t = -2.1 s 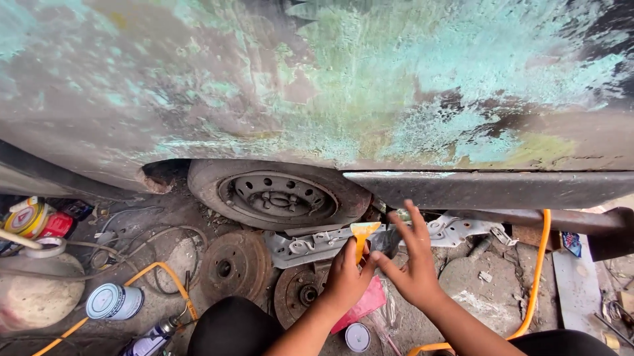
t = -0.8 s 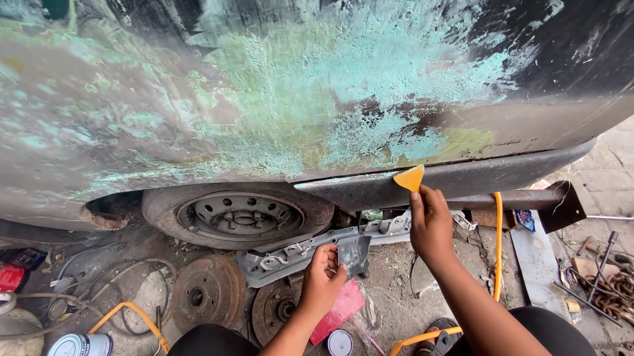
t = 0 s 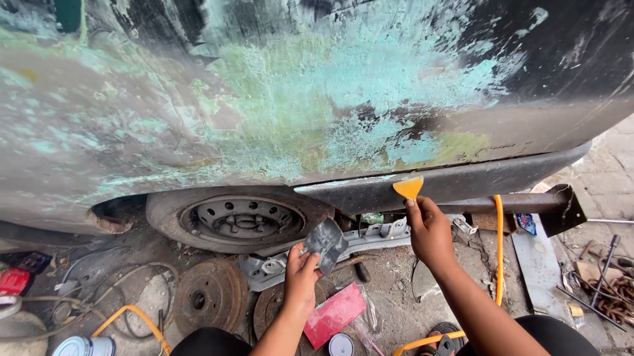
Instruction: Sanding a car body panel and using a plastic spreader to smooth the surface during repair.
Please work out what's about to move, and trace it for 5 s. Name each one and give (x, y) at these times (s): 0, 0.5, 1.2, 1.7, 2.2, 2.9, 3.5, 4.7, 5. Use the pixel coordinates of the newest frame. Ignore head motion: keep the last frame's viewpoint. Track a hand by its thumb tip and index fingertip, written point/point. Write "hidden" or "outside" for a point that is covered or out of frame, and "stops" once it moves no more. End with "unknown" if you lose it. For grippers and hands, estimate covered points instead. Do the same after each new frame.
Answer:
yellow plastic spreader: (409, 188) (416, 178) (408, 172) (397, 178) (394, 177) (393, 178) (410, 176) (410, 172) (415, 172)
sandpaper sheet with tan backing: (325, 244) (290, 192) (262, 113) (284, 100) (298, 109) (351, 149) (386, 127) (416, 141) (399, 147)
left hand: (317, 255)/(311, 244) (280, 204)/(268, 189) (260, 124)/(270, 130) (292, 113)/(292, 90) (279, 102)/(281, 99) (350, 139)/(327, 145) (399, 128)/(363, 135) (402, 128)/(388, 141) (388, 134)/(373, 151)
right hand: (409, 205)/(403, 210) (417, 197)/(415, 192) (413, 186)/(410, 182) (403, 193)/(400, 188) (399, 195)/(397, 190) (399, 192)/(395, 187) (416, 188)/(414, 186) (419, 182)/(420, 177) (424, 182)/(425, 177)

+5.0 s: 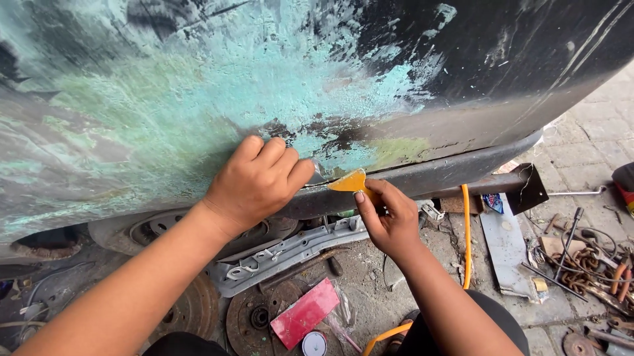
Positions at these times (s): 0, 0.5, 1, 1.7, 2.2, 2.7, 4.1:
yellow plastic spreader: (351, 183) (348, 184) (352, 183) (349, 181) (320, 172) (326, 156) (328, 188)
sandpaper sheet with tan backing: (317, 167) (294, 175) (299, 168) (280, 162) (181, 199) (216, 203) (230, 209)
left hand: (302, 155)/(290, 173) (281, 153)/(267, 174) (276, 143)/(267, 168) (265, 142)/(253, 158) (183, 190)/(159, 201) (207, 208)/(202, 210) (229, 204)/(213, 204)
right hand: (360, 193)/(361, 188) (358, 195)/(359, 189) (362, 194)/(362, 187) (358, 192)/(359, 186) (336, 199)/(328, 176) (334, 182)/(324, 163) (342, 213)/(326, 192)

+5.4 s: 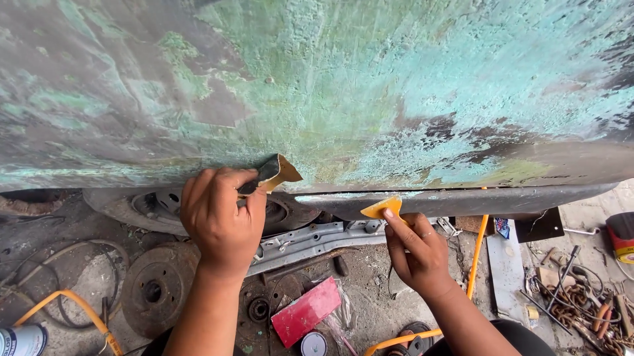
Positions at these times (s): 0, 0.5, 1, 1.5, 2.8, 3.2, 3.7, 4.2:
yellow plastic spreader: (383, 209) (381, 203) (356, 209) (349, 211) (311, 212) (306, 211) (312, 217) (304, 213)
sandpaper sheet with tan backing: (271, 174) (313, 182) (316, 183) (303, 183) (284, 183) (270, 179) (269, 180) (285, 179)
left hand: (258, 176)/(258, 179) (289, 182)/(291, 188) (297, 184)/(294, 189) (283, 182)/(281, 192) (260, 185)/(260, 193) (250, 183)/(247, 187) (251, 182)/(253, 189) (263, 187)/(265, 193)
right hand: (393, 227)/(385, 213) (393, 221)/(382, 207) (375, 226)/(359, 215) (367, 231)/(351, 209) (329, 233)/(313, 212) (324, 231)/(308, 211) (328, 235)/(310, 216) (321, 234)/(304, 212)

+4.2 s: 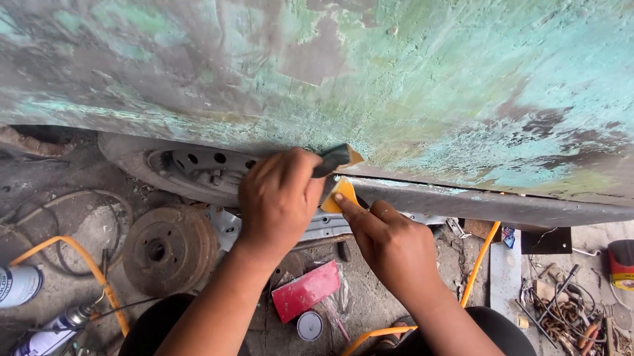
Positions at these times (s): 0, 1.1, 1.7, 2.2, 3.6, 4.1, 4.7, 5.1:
yellow plastic spreader: (340, 197) (337, 200) (419, 212) (421, 227) (363, 232) (350, 221) (345, 206) (342, 207)
sandpaper sheet with tan backing: (336, 159) (332, 161) (369, 172) (392, 173) (376, 292) (450, 204) (496, 185) (554, 191)
left hand: (310, 164)/(313, 171) (303, 164)/(307, 168) (350, 176)/(344, 184) (360, 164)/(366, 178) (334, 262)/(345, 254) (352, 241)/(362, 249) (349, 223)/(358, 233) (347, 226)/(356, 237)
right hand: (354, 221)/(341, 196) (352, 220)/(338, 197) (428, 235)/(422, 210) (432, 249)/(424, 224) (385, 291)/(376, 282) (459, 212)/(463, 202) (521, 186)/(535, 199) (557, 190)/(560, 201)

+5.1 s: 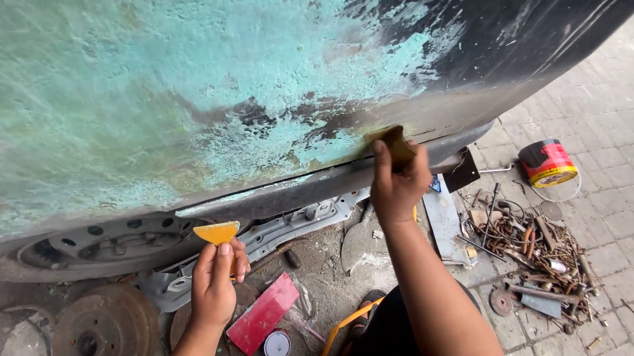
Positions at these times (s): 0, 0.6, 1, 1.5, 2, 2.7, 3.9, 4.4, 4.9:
yellow plastic spreader: (217, 233) (222, 245) (222, 247) (223, 247) (222, 240) (228, 239) (227, 241) (230, 247) (222, 248)
sandpaper sheet with tan backing: (393, 145) (474, 136) (459, 134) (480, 141) (437, 60) (388, 87) (333, 88) (351, 80) (465, 30)
left hand: (226, 250)/(243, 255) (229, 261)/(247, 267) (229, 262)/(247, 268) (229, 262)/(249, 267) (227, 253)/(247, 260) (233, 250)/(250, 257) (232, 252)/(249, 258) (235, 256)/(252, 263) (229, 259)/(246, 266)
right hand: (392, 144)/(403, 151) (466, 138)/(500, 140) (431, 147)/(462, 128) (477, 146)/(487, 141) (414, 99)/(434, 71) (396, 109)/(402, 76) (350, 114)/(332, 95) (371, 107)/(348, 90) (434, 86)/(430, 57)

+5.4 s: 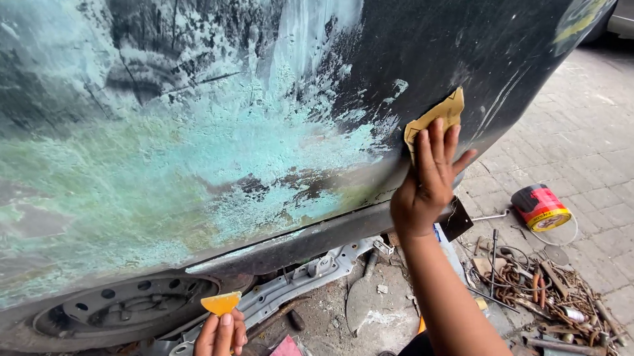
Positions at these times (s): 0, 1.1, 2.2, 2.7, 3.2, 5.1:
yellow plastic spreader: (221, 304) (231, 306) (217, 307) (220, 299) (222, 301) (209, 299)
sandpaper sheet with tan backing: (434, 123) (321, 170) (434, 108) (392, 119) (283, 180) (322, 175)
left hand: (229, 314)/(245, 321) (235, 317)/(250, 323) (225, 319)/(244, 323) (224, 315)/(246, 318) (224, 317)/(245, 320) (207, 317)/(229, 317)
right hand: (414, 157)/(408, 137) (339, 188)/(321, 173) (411, 148)/(408, 126) (379, 161)/(373, 139) (307, 202)/(284, 189) (334, 192)/(322, 181)

